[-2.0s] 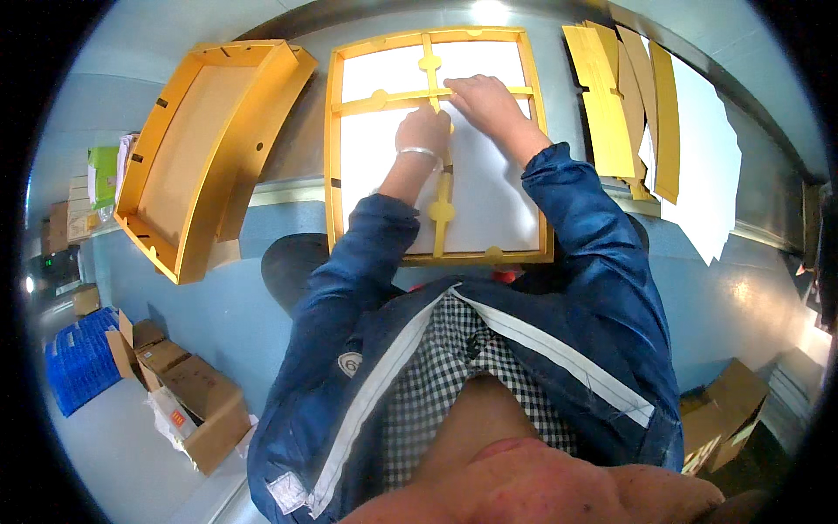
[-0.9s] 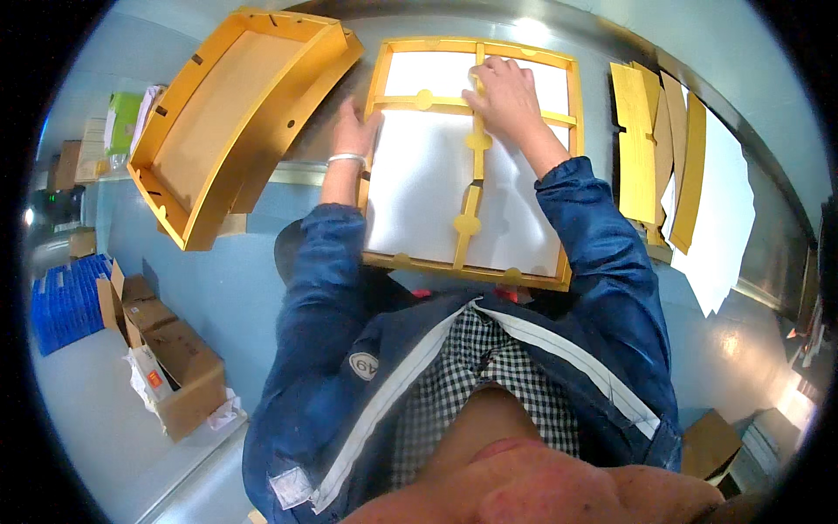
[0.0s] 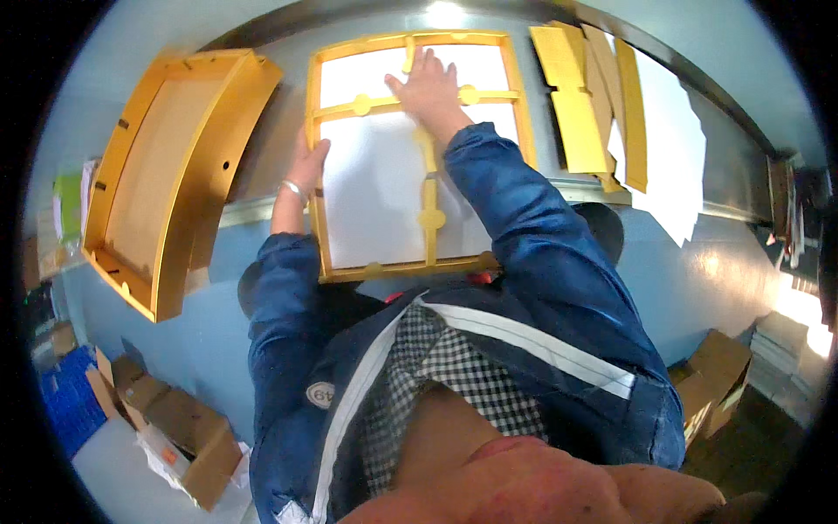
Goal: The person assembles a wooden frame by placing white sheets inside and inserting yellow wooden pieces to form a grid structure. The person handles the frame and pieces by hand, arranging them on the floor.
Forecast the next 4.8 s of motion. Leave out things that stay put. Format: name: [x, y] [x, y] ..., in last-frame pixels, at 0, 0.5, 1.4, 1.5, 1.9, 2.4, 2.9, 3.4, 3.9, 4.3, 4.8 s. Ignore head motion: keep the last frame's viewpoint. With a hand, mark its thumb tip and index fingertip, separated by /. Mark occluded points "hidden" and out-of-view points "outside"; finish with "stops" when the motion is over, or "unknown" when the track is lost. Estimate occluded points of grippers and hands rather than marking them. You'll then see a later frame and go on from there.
short yellow divider strip: [571, 96] [570, 96] [451, 193] [456, 196] [479, 199] [505, 253] [514, 293] [472, 268] [446, 269] [466, 256] [433, 227]
left hand: [330, 139]/[314, 125] [443, 178]/[412, 139] [419, 201]/[433, 177] [427, 222]/[444, 192] [449, 226]/[466, 198] [459, 186]/[471, 155] [457, 221]/[476, 184] [428, 253]/[420, 222] [367, 287]/[365, 270] [366, 269]/[361, 260] [358, 247]/[361, 231]
right hand: [389, 79]/[422, 49] [556, 112]/[590, 89] [484, 222]/[477, 222] [492, 213]/[481, 206] [505, 224]/[481, 192] [541, 175]/[510, 161] [532, 209]/[493, 182] [452, 270]/[464, 222] [452, 282]/[429, 236] [503, 230]/[504, 226] [383, 239]/[392, 226]

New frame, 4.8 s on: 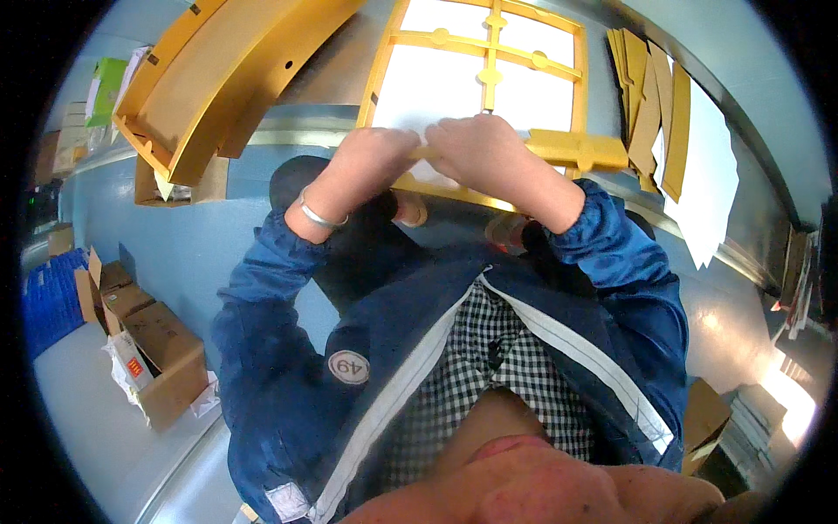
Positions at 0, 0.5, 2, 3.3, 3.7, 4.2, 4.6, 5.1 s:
short yellow divider strip: [491, 148] [485, 116] [471, 113] [451, 108] [445, 106] [459, 109] [765, 252] [765, 252]
left hand: [405, 158]/[412, 144] [372, 106]/[371, 100] [474, 127]/[460, 125] [547, 153]/[553, 149] [543, 146]/[543, 143] [524, 107]/[516, 64] [496, 105]/[471, 61] [438, 99]/[418, 63]
right hand: [436, 150]/[447, 143] [412, 102]/[424, 108] [490, 122]/[493, 115] [548, 186]/[580, 152] [550, 178]/[566, 159] [544, 180]/[576, 154] [547, 172]/[575, 146] [536, 172]/[555, 158]

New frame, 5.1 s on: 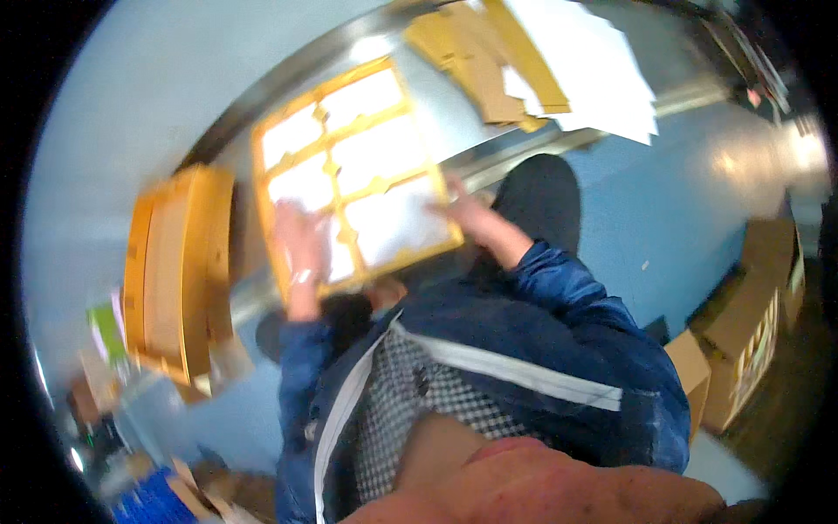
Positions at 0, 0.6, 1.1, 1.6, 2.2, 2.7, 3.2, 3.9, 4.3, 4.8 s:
yellow tray with white liner and dividers: [347, 177] [543, 47] [675, 71] [670, 46] [698, 81] stops
yellow tray with brown bottom: [164, 272] [164, 272] [164, 272] [179, 254] [176, 257] [349, 176] [347, 176] [341, 185] [332, 190] [334, 186]
large white sheet: [589, 65] [589, 65] [589, 65] [589, 65] [589, 65] [589, 65] [589, 65] [597, 82] [593, 82] [619, 71]
left hand: [318, 214]/[288, 198] [326, 166]/[340, 155] [534, 122]/[507, 89] [202, 289]/[171, 286] [206, 313]/[191, 319] [262, 245]/[266, 226] [417, 245]/[413, 198] [415, 238]/[421, 210] [417, 237]/[421, 209] [416, 237]/[418, 203]
right hand: [423, 206]/[440, 177] [640, 142]/[616, 118] [679, 118]/[666, 108] [673, 113]/[678, 120] [610, 120]/[634, 131] [616, 121]/[633, 125] [626, 110]/[650, 110] [648, 110]/[656, 114] [646, 105]/[654, 110] [677, 76]/[675, 74]

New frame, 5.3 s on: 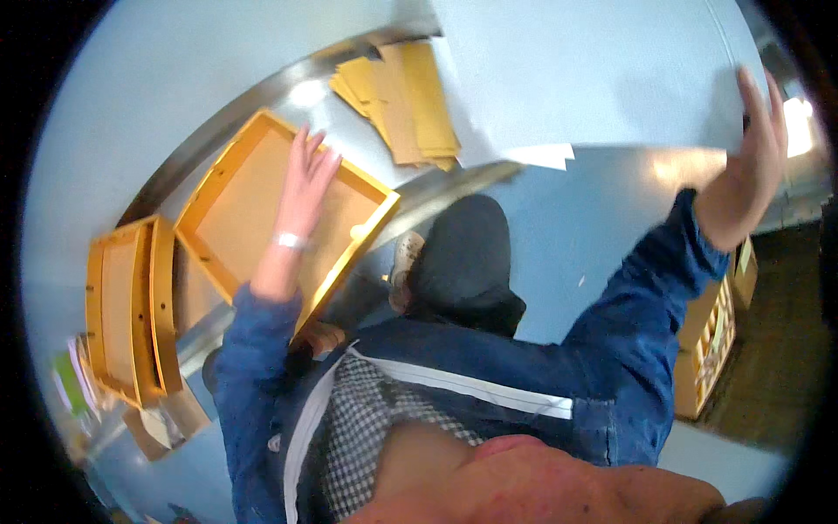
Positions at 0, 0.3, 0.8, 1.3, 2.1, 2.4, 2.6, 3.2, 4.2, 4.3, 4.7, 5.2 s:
large white sheet: [596, 72] [340, 101] [240, 208] [204, 335] [133, 310] [158, 317] [221, 294] [280, 250] [269, 245] [262, 247] [249, 252] [254, 235]
left hand: [332, 152]/[307, 128] [189, 129]/[199, 130] [148, 291]/[162, 254] [208, 390]/[164, 325] unknown
right hand: [743, 84]/[745, 62] [611, 132]/[607, 84] [412, 128]/[394, 111] [244, 242]/[203, 71] [286, 160]/[295, 122] [275, 233]/[245, 233] [314, 346]/[315, 339] [351, 160]/[361, 167] [333, 174]/[348, 165] [342, 180]/[342, 158] [381, 242]/[355, 182] [371, 235]/[363, 206]

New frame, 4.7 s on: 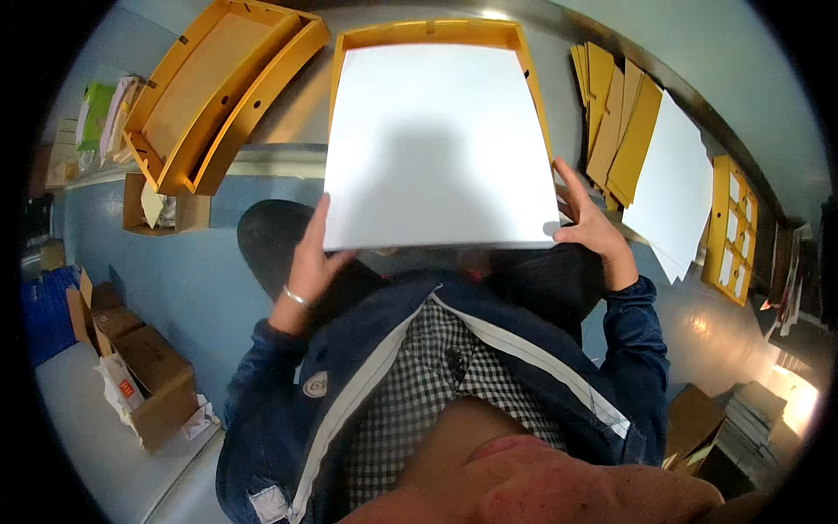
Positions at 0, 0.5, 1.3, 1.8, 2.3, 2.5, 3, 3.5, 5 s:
yellow tray with brown bottom: [432, 111] [432, 111] [432, 111] [459, 102] [434, 121] [436, 108] [483, 112] stops
large white sheet: [436, 144] [454, 145] [464, 105] [500, 127] stops
long yellow divider strip: [635, 139] [635, 139] [635, 139] [635, 139] [635, 139] [643, 130] [587, 119] [424, 152] [421, 194]
left hand: [352, 251]/[327, 195] [372, 210]/[353, 170] [429, 103]/[404, 69] [358, 81]/[347, 75] [365, 186]/[369, 186] [388, 182]/[394, 188] [506, 172]/[509, 167] [456, 204]/[457, 198] [393, 202]/[403, 187]
right hand: [548, 238]/[557, 163] [531, 216]/[545, 187] [478, 101]/[503, 76] [540, 171]/[560, 154] [605, 119]/[614, 109] [613, 157]/[639, 159] [592, 230]/[644, 194] [484, 217]/[490, 193] [435, 240]/[429, 198]

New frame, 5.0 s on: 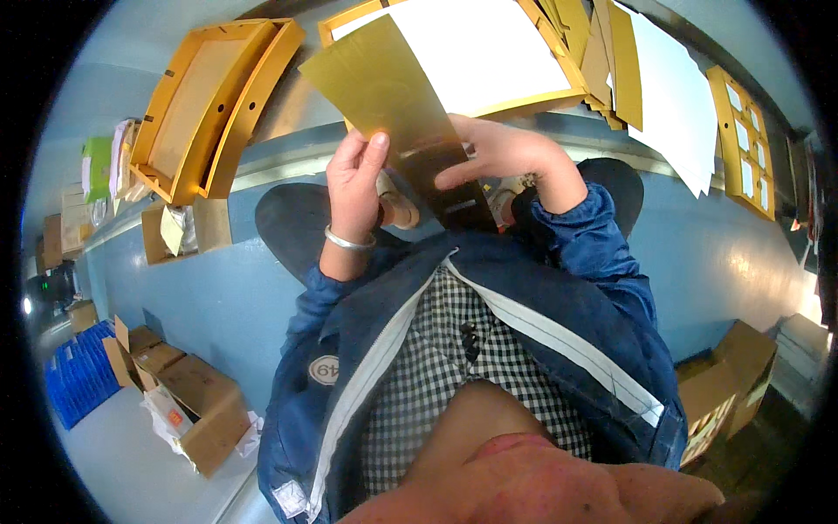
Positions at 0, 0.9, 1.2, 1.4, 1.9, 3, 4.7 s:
long yellow divider strip: [412, 131] [415, 85] [430, 85] [431, 88] [413, 52] [373, 128] [478, 120]
left hand: [383, 137]/[391, 125] [343, 70]/[346, 53] [394, 87]/[404, 73] [398, 79]/[415, 55] [414, 109]/[424, 99] [392, 159]/[386, 88] [400, 145]/[400, 131]
right hand: [433, 164]/[420, 132] [439, 86]/[435, 87] [457, 65]/[434, 60] [459, 60]/[425, 53] [463, 85]/[452, 85] [500, 131]/[493, 117] [447, 134]/[444, 113]

